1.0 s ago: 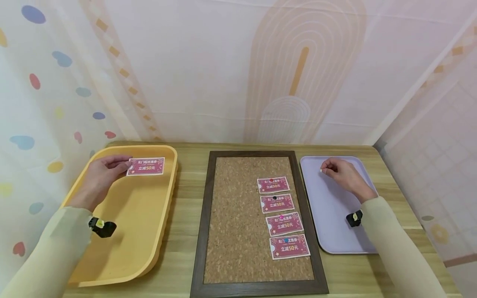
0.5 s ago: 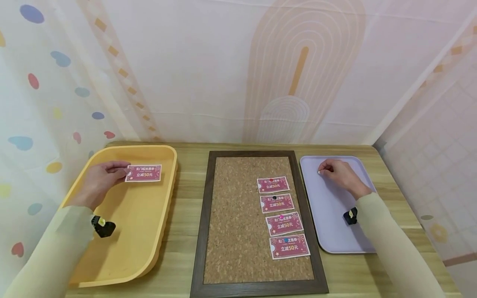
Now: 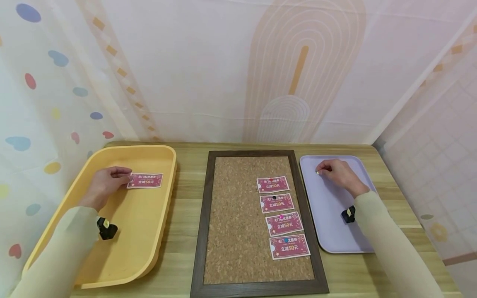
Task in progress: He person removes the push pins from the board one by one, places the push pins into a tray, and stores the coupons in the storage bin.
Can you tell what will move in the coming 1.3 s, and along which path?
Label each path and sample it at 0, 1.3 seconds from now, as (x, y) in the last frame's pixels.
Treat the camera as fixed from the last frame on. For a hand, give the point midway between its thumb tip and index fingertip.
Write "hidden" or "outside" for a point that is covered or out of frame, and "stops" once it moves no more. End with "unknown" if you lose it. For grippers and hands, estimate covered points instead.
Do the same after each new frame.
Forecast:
left hand: (123, 174) (206, 158)
right hand: (307, 171) (284, 169)

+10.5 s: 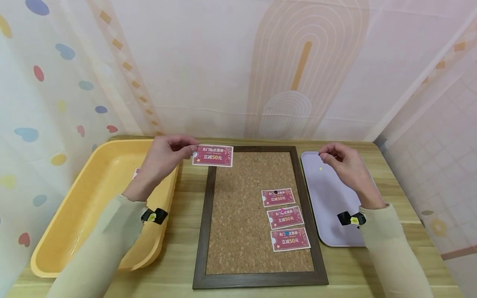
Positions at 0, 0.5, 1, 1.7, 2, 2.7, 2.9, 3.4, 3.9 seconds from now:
pink coupon: (212, 156) (186, 163) (162, 166) (146, 178) (144, 185) (145, 190) stops
red push pin: (319, 154) (325, 156) (327, 160) (325, 168) (325, 171) stops
left hand: (188, 147) (161, 154) (136, 158) (125, 172) (123, 177) (125, 181) (125, 181) (125, 163) (156, 154)
right hand: (308, 154) (315, 156) (316, 160) (314, 168) (315, 170) (314, 173) (314, 172) (315, 169) (311, 164)

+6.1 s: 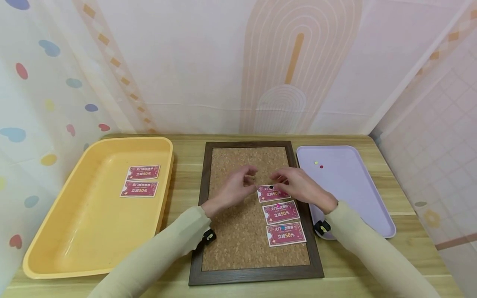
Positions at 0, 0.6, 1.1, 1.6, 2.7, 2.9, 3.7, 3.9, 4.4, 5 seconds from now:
left hand: (246, 178) (248, 183) (249, 188) stops

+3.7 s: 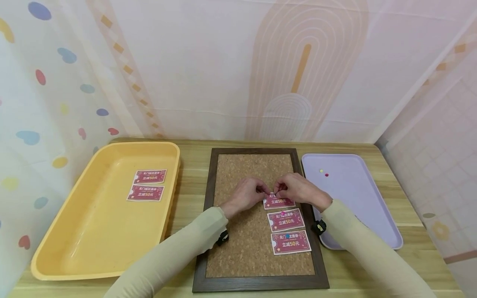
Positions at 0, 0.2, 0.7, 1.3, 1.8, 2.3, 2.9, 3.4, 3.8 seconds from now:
pink coupon: (279, 200) (279, 200) (279, 200) (279, 200) (279, 200) (279, 200) (275, 196) (268, 189) (260, 184)
black push pin: (276, 194) (276, 194) (276, 194) (276, 194) (277, 194) (276, 194) (282, 186) (286, 181) (291, 179)
left hand: (257, 194) (257, 193) (257, 193) (257, 193) (257, 193) (257, 193) (254, 188) (247, 182) (237, 177)
right hand: (265, 194) (265, 194) (265, 194) (266, 193) (266, 193) (266, 193) (271, 184) (275, 179) (280, 178)

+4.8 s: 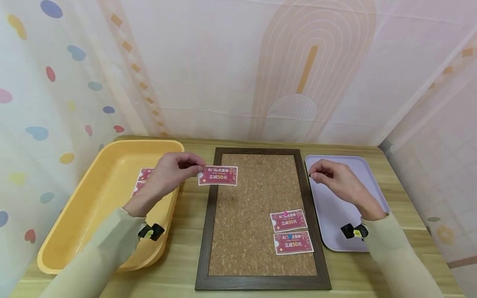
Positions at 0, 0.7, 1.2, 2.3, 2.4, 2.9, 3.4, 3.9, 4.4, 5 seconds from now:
pink coupon: (218, 175) (188, 179) (166, 181) (147, 194) (148, 195) (148, 199) (148, 200) (140, 196) (145, 200) (145, 200)
black push pin: (309, 176) (320, 172) (325, 172) (330, 176) (329, 177) (329, 181) stops
left hand: (194, 167) (166, 170) (144, 172) (127, 186) (127, 187) (130, 191) (129, 191) (119, 181) (122, 177) (166, 175)
right hand: (299, 175) (309, 172) (314, 172) (320, 175) (320, 176) (318, 180) (317, 180) (320, 179) (318, 176) (307, 184)

